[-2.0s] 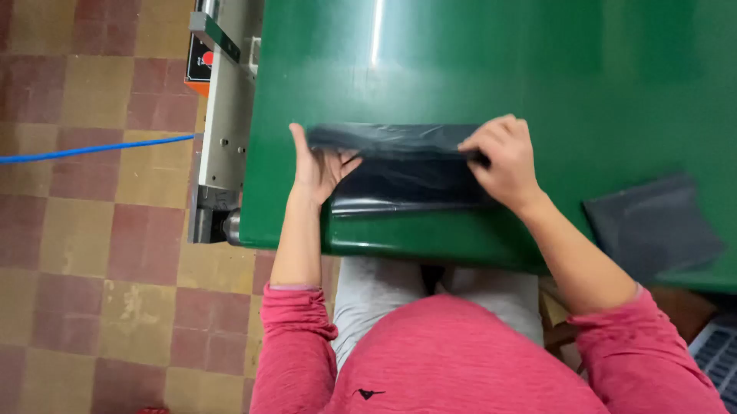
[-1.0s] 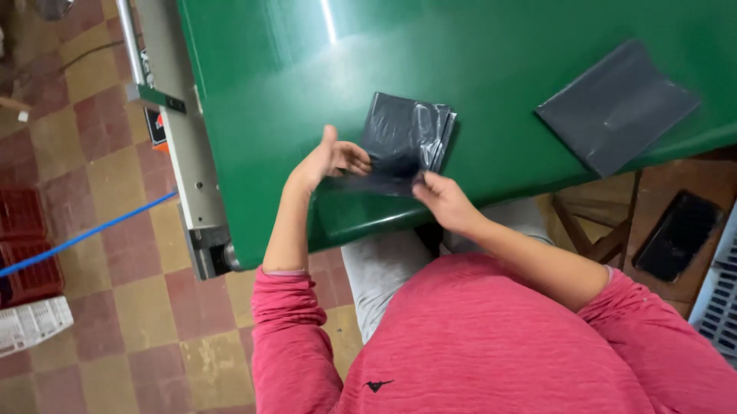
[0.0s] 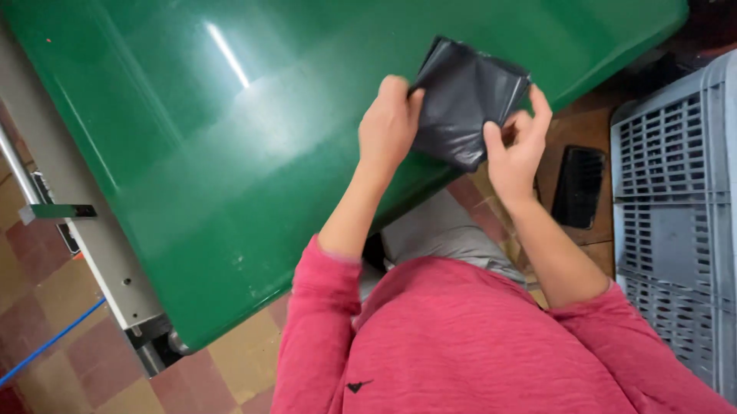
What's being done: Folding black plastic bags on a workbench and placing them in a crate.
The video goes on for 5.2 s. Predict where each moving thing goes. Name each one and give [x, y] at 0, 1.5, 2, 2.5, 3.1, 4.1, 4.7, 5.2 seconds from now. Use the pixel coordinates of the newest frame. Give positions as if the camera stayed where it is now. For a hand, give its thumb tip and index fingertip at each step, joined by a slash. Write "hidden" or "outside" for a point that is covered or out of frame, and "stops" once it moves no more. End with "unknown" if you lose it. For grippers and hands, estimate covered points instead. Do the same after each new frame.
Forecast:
black plastic bag: [466, 101] outside outside hidden hidden hidden hidden hidden
black plastic bag: hidden hidden hidden [435, 5] [445, 134] [426, 100] [416, 112] [438, 122]
left hand: [418, 93]/[404, 93] [423, 181]/[412, 166] [435, 205]/[425, 192] [449, 226]/[440, 181] [456, 256]/[464, 239] [345, 69]/[320, 61] [319, 125]/[350, 119] [420, 153]/[393, 112]
right hand: [487, 127]/[530, 89] outside outside [734, 220]/outside [629, 195]/[611, 176] [443, 31]/[440, 1] [494, 105]/[485, 98] [411, 127]/[419, 87]

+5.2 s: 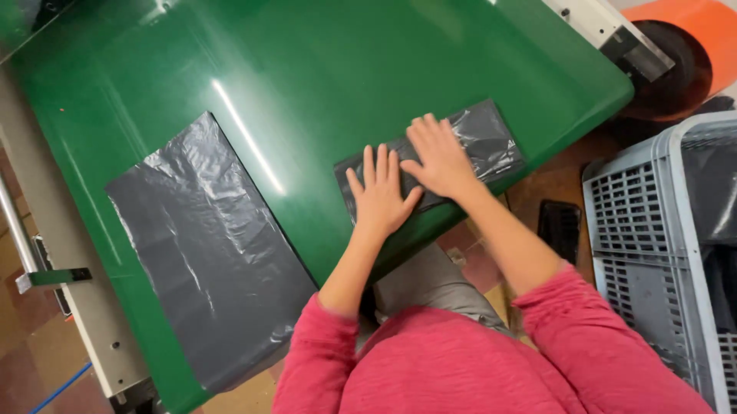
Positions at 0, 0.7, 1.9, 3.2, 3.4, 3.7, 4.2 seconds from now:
black plastic bag: [432, 161] [420, 191] [395, 215] stops
black plastic bag: [210, 247] [210, 247] [166, 287] [234, 283] [235, 282] [216, 269] [223, 281]
left hand: [415, 190]/[388, 150] [367, 172]/[384, 195] [160, 392]/[164, 386] [159, 305]/[152, 301] [161, 307]/[141, 301] [158, 293]/[192, 274] [163, 337]/[158, 319]
right hand: [406, 165]/[414, 127] [439, 227]/[436, 216] [289, 319]/[257, 314] [243, 207]/[237, 194] [248, 217]/[236, 195] [213, 207]/[207, 197] [297, 250]/[280, 250]

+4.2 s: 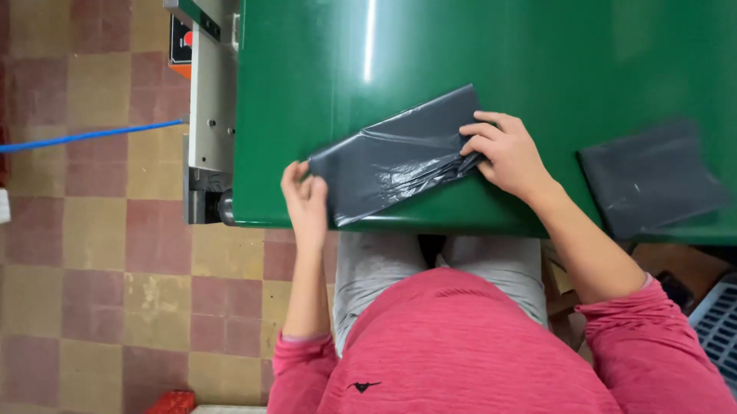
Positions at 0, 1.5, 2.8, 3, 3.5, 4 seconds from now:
black plastic bag: [397, 158] outside outside outside outside hidden
black plastic bag: hidden hidden hidden hidden outside [709, 106]
left hand: [321, 183]/[310, 165] [704, 126]/[685, 111] [671, 221]/[681, 206] [647, 222]/[657, 204] [653, 266]/[674, 225] [634, 251]/[673, 223]
right hand: [483, 163]/[470, 154] outside outside outside outside [669, 249]/[659, 238]

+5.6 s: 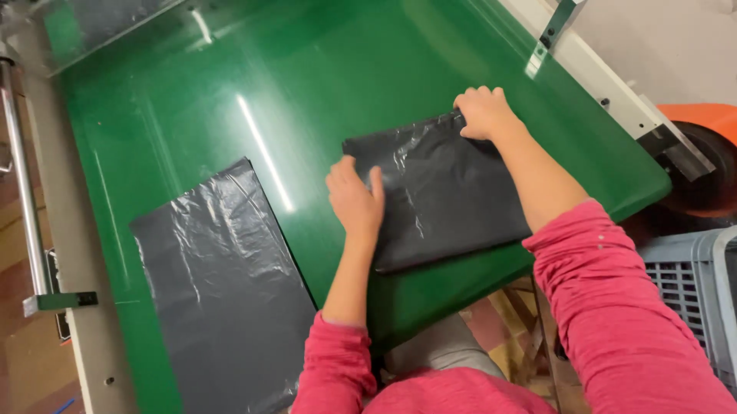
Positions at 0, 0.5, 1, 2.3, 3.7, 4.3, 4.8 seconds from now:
black plastic bag: [438, 190] [438, 213] [441, 231] [447, 244] [464, 260] stops
black plastic bag: [225, 293] [225, 293] [225, 293] [225, 293] [252, 339] [268, 295] [247, 281]
left hand: [379, 172]/[357, 161] [333, 198]/[376, 193] [422, 240]/[410, 204] [417, 238]/[394, 233] [120, 412]/[153, 396] [195, 314]/[181, 300] [141, 303]/[208, 284]
right hand: [466, 133]/[458, 109] [510, 211]/[505, 210] [399, 237]/[406, 204] [485, 276]/[486, 263] [327, 308]/[315, 300] [286, 235]/[278, 205] [259, 226]/[250, 212]

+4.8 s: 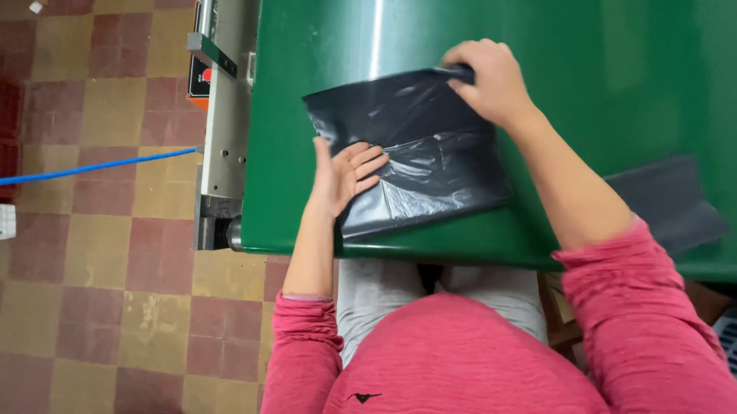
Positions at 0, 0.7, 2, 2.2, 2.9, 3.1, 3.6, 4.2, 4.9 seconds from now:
black plastic bag: [409, 155] [419, 176] [735, 191] [712, 196] outside outside outside hidden hidden
black plastic bag: hidden hidden hidden hidden hidden hidden outside outside [690, 107]
left hand: [317, 139]/[369, 145] [367, 250]/[360, 244] [714, 170]/[707, 151] [731, 178]/[709, 147] outside [704, 315]/[730, 297] [639, 293]/[655, 275] [627, 297]/[671, 266] [619, 76]/[609, 65]
right hand: [454, 95]/[454, 75] [416, 252]/[398, 224] outside outside outside outside outside [668, 314]/[659, 299] outside

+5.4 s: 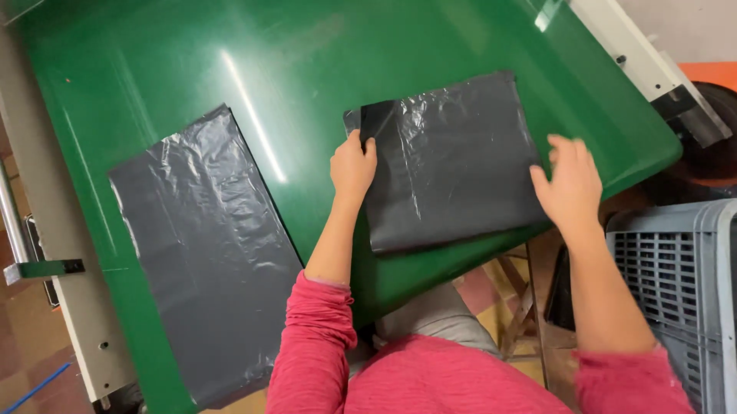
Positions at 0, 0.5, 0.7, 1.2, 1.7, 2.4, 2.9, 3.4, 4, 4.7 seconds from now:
black plastic bag: [447, 163] [435, 162] [448, 178] [456, 215] [457, 227] [459, 223] [468, 222] [427, 267] stops
black plastic bag: [207, 253] [207, 253] [207, 253] [207, 253] [207, 253] [207, 253] [207, 253] [207, 253] [178, 386] [255, 266]
left hand: [370, 138]/[360, 133] [402, 166]/[394, 150] [346, 162]/[388, 158] [407, 204]/[383, 178] [424, 275]/[414, 233] [429, 214]/[416, 210] [421, 264]/[401, 240] outside outside [184, 272]/[165, 258]
right hand: [532, 170]/[549, 138] [464, 104]/[459, 84] [483, 121]/[484, 115] [495, 238]/[501, 210] [492, 225]/[509, 194] [477, 247]/[467, 233] [453, 283]/[464, 263] [317, 368]/[295, 353] [319, 406]/[296, 407] [270, 211]/[263, 186]

